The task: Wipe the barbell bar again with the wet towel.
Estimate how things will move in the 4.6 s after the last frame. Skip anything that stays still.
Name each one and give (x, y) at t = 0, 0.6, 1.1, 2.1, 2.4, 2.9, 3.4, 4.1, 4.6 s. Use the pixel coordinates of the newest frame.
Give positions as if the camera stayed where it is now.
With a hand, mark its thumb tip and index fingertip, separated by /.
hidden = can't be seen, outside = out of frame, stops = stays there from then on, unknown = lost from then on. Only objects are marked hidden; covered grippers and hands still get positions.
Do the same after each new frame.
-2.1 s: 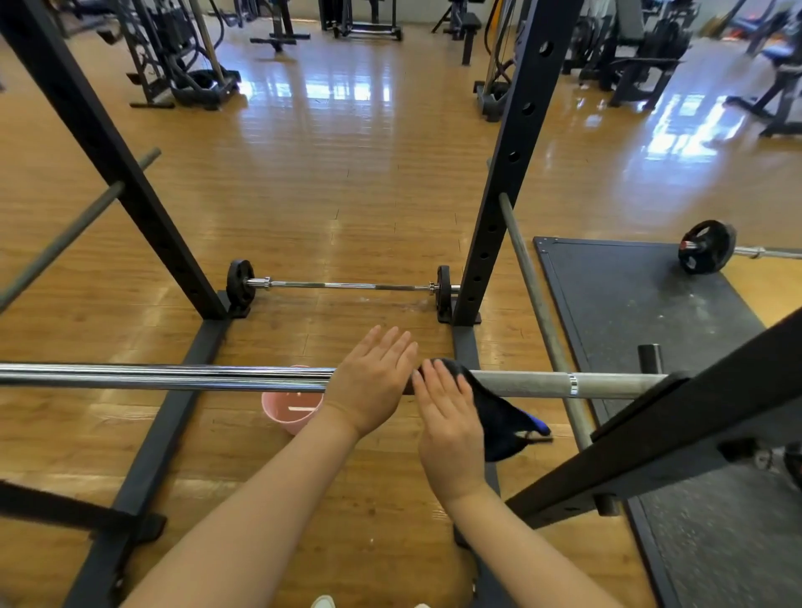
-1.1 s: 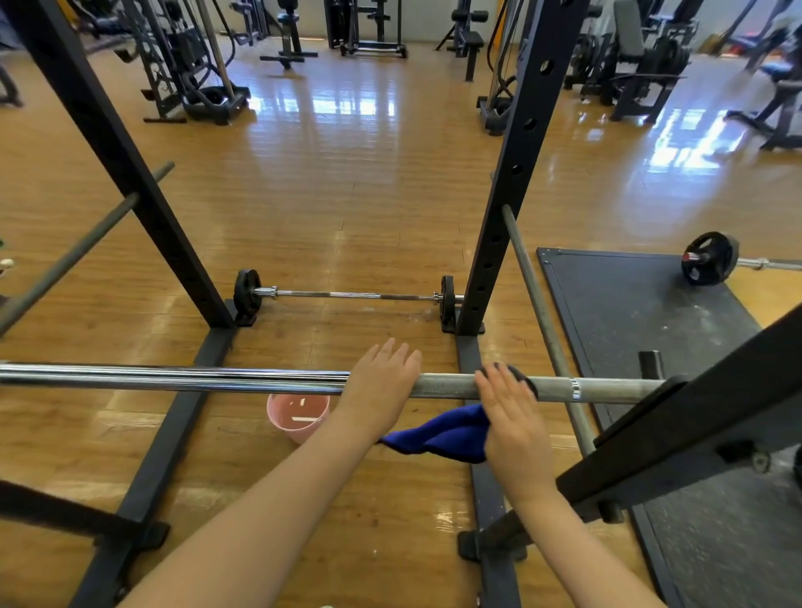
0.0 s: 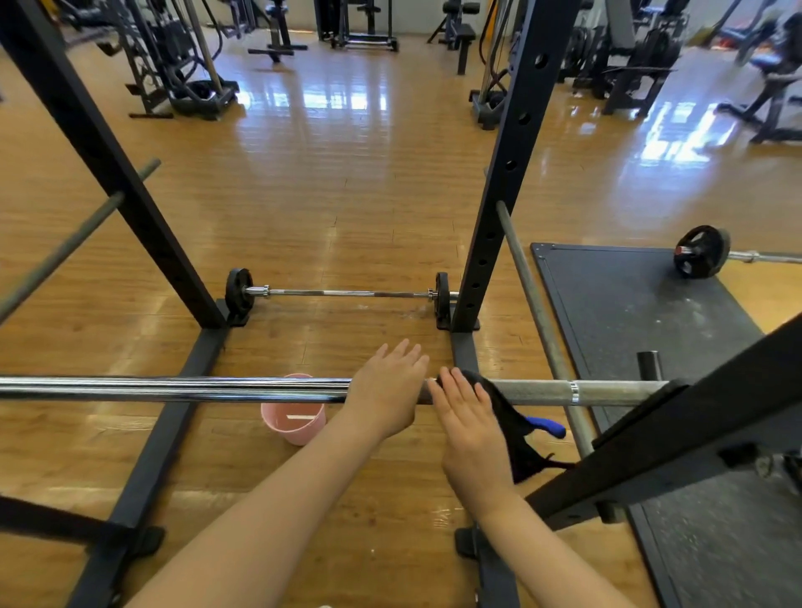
blue and black towel: (514, 432) (475, 427) (480, 439) (560, 411) (483, 434) (526, 441) (543, 433) (570, 414) (541, 427)
left hand: (406, 383)/(431, 337) (409, 380)/(431, 341) (411, 380)/(431, 342) (431, 383)/(460, 340) (434, 396)/(460, 356) (442, 385)/(466, 341) (443, 381)/(468, 340) (443, 379)/(466, 346) (431, 398)/(452, 349)
right hand: (457, 417)/(435, 373) (498, 401)/(487, 367) (501, 400)/(489, 374) (505, 406)/(495, 376) (523, 407)/(511, 375) (555, 399)/(538, 372) (587, 390)/(577, 370) (505, 399)/(493, 374) (562, 402)/(549, 376)

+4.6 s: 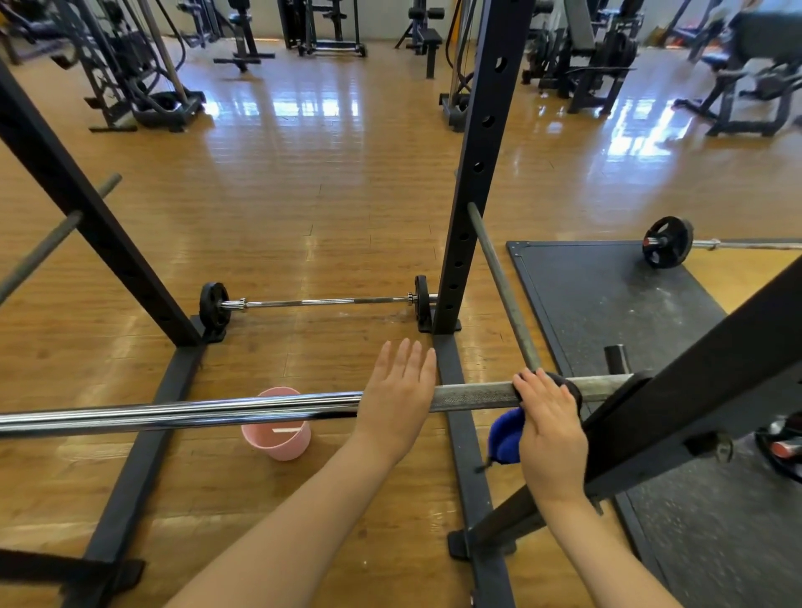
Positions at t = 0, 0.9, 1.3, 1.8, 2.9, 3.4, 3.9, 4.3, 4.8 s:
blue and black towel: (514, 429) (518, 422) (524, 409) (508, 437) (493, 432) (522, 441) (510, 427) (470, 442) (435, 443)
left hand: (405, 407)/(423, 355) (409, 403)/(436, 366) (407, 402)/(436, 367) (405, 400)/(433, 369) (408, 398)/(433, 371) (407, 399)/(430, 377) (409, 398)/(428, 380) (358, 419)/(376, 366) (358, 390)/(379, 344)
right hand: (533, 402)/(520, 377) (447, 415)/(427, 388) (480, 405)/(468, 381) (517, 404)/(504, 380) (546, 399)/(534, 374) (571, 393)/(566, 376) (559, 383)/(548, 372) (508, 398)/(494, 374) (467, 408)/(455, 382)

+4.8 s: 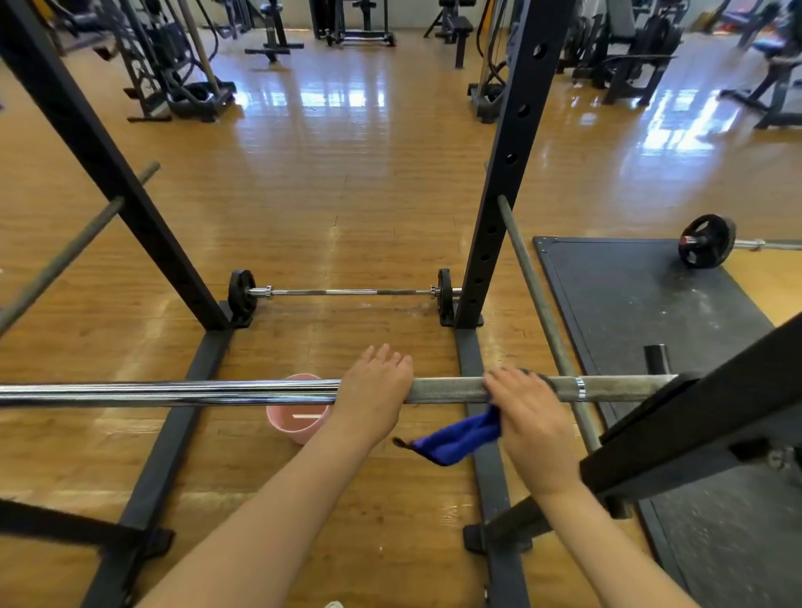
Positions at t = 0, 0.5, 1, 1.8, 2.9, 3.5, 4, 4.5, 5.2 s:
blue and black towel: (466, 434) (529, 430) (551, 424) (589, 381) (603, 380) (607, 403) (635, 389) (625, 393) (642, 391)
left hand: (390, 378)/(412, 334) (432, 397)/(429, 333) (530, 380)/(555, 329) (595, 350)/(594, 357) (608, 360)/(661, 365) (625, 366)/(657, 382) (629, 410)/(669, 379) (640, 389)/(681, 372) (636, 410)/(683, 376)
right hand: (500, 401)/(488, 375) (568, 383)/(560, 366) (581, 379)/(567, 370) (577, 384)/(612, 358) (599, 366)/(629, 351) (582, 412)/(651, 396) (597, 405)/(639, 394) (566, 396)/(646, 389) (607, 404)/(650, 401)

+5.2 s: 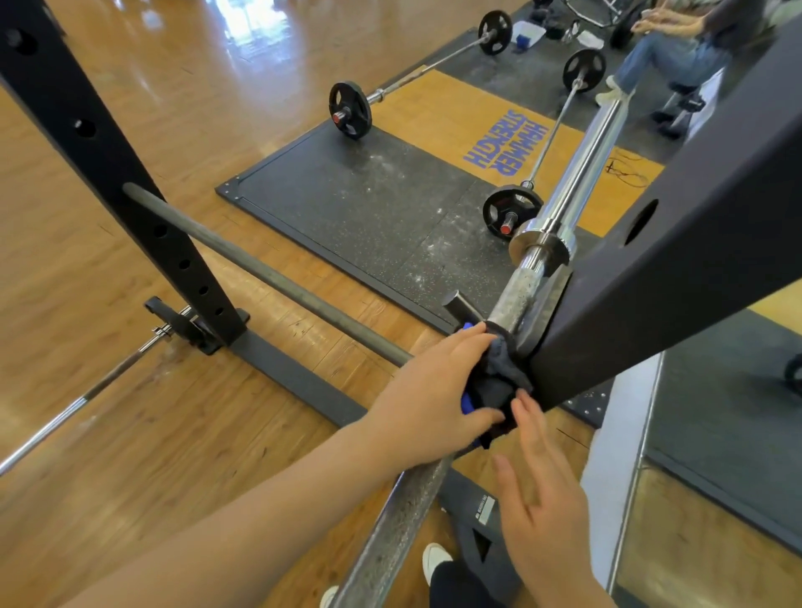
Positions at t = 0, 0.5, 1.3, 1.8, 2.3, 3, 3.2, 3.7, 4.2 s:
blue and black towel: (495, 376) (489, 355) (489, 355) (481, 345) (503, 308) (501, 311) (507, 312) (506, 318) (484, 354)
left hand: (511, 407)/(509, 328) (465, 353)/(519, 325) (472, 344)/(520, 319) (461, 342)/(513, 305) (503, 304)/(538, 262) (504, 334)/(528, 305) (489, 330)/(531, 294) (490, 329)/(520, 304) (475, 377)/(514, 330)
right hand: (495, 442)/(513, 387) (487, 422)/(483, 377) (484, 441)/(482, 381) (464, 430)/(467, 370) (456, 437)/(454, 379) (508, 423)/(506, 375) (511, 422)/(508, 372) (514, 418)/(513, 373) (526, 418)/(513, 371)

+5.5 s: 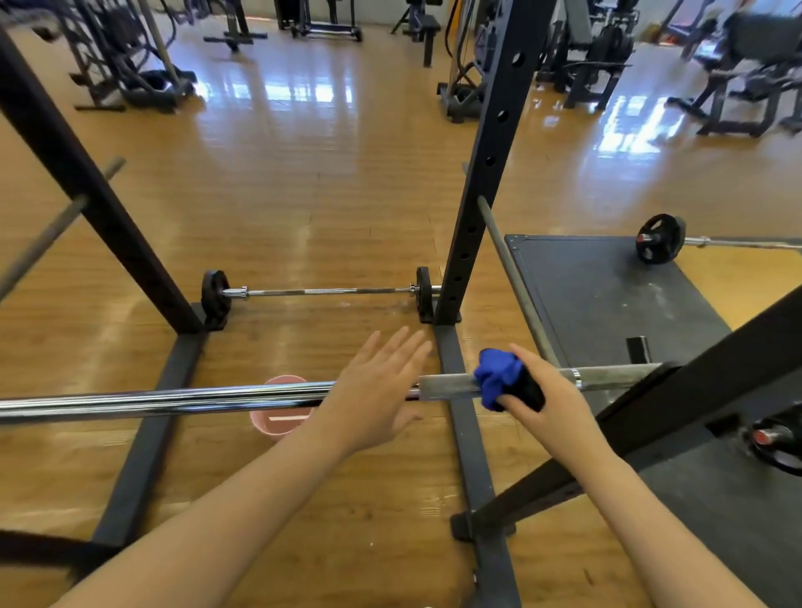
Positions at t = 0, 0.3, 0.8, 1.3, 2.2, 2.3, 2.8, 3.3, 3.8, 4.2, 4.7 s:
blue and black towel: (506, 380) (416, 392) (426, 393) (555, 386) (469, 397) (433, 395) (560, 384) (523, 389) (471, 394) (500, 397) (560, 386)
left hand: (427, 404)/(432, 331) (373, 417)/(380, 362) (363, 400)/(379, 347) (365, 382)/(387, 337) (344, 407)/(371, 359) (344, 410)/(370, 359) (346, 410)/(374, 363) (341, 414)/(369, 365) (339, 420)/(368, 372) (364, 371)/(392, 332) (348, 398)/(376, 354)
right hand: (494, 399)/(505, 341) (415, 409)/(400, 370) (437, 412)/(413, 370) (564, 414)/(550, 365) (477, 423)/(459, 373) (444, 424)/(424, 378) (566, 412)/(558, 362) (532, 416)/(514, 368) (479, 422)/(460, 376) (494, 422)/(490, 365) (561, 414)/(553, 364)

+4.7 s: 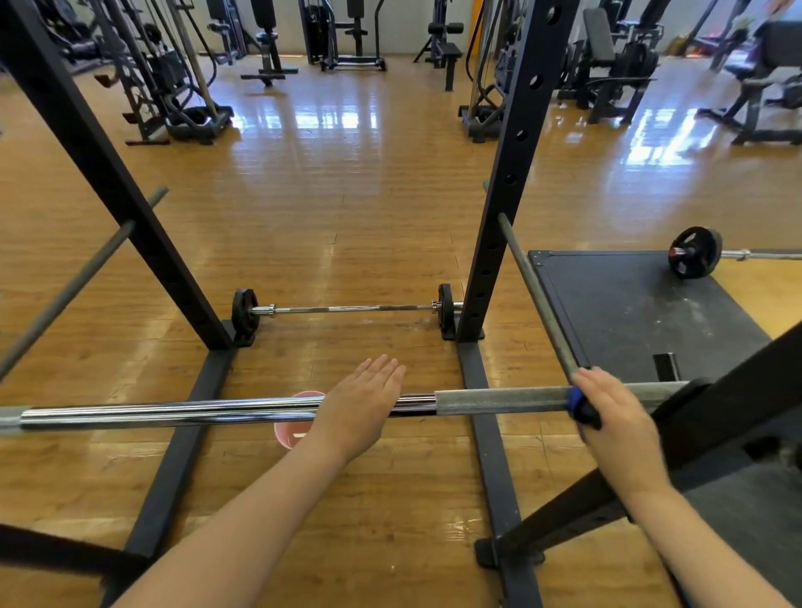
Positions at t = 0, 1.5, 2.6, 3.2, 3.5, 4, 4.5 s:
blue and black towel: (581, 404) (481, 406) (411, 426) (316, 480) (285, 472) (299, 482) (311, 486)
left hand: (367, 412)/(394, 369) (372, 399)/(389, 356) (388, 458)/(385, 384) (308, 516)/(303, 450) (280, 486)/(277, 457) (283, 480)/(294, 470) (302, 472)/(303, 474)
right hand: (583, 433)/(574, 380) (492, 429)/(478, 385) (408, 457)/(391, 414) (317, 474)/(307, 434) (285, 470)/(275, 438) (300, 483)/(293, 462) (313, 490)/(304, 460)

